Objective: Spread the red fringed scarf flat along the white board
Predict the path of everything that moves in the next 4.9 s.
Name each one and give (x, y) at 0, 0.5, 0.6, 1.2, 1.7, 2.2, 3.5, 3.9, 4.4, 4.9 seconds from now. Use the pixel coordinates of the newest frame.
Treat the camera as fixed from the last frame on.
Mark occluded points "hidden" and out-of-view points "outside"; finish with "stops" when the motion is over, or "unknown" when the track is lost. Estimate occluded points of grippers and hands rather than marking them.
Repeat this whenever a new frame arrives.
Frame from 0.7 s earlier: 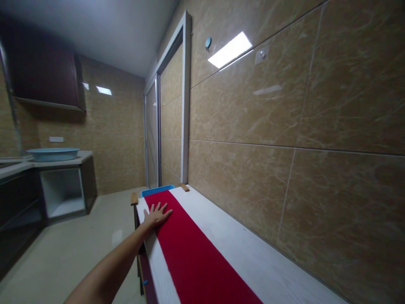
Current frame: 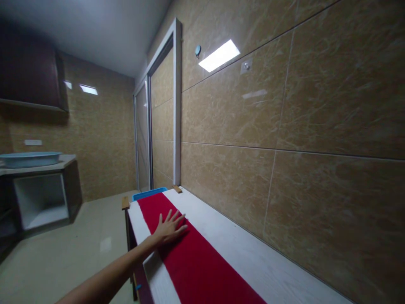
red fringed scarf: (196, 266) outside outside outside outside outside outside outside outside outside

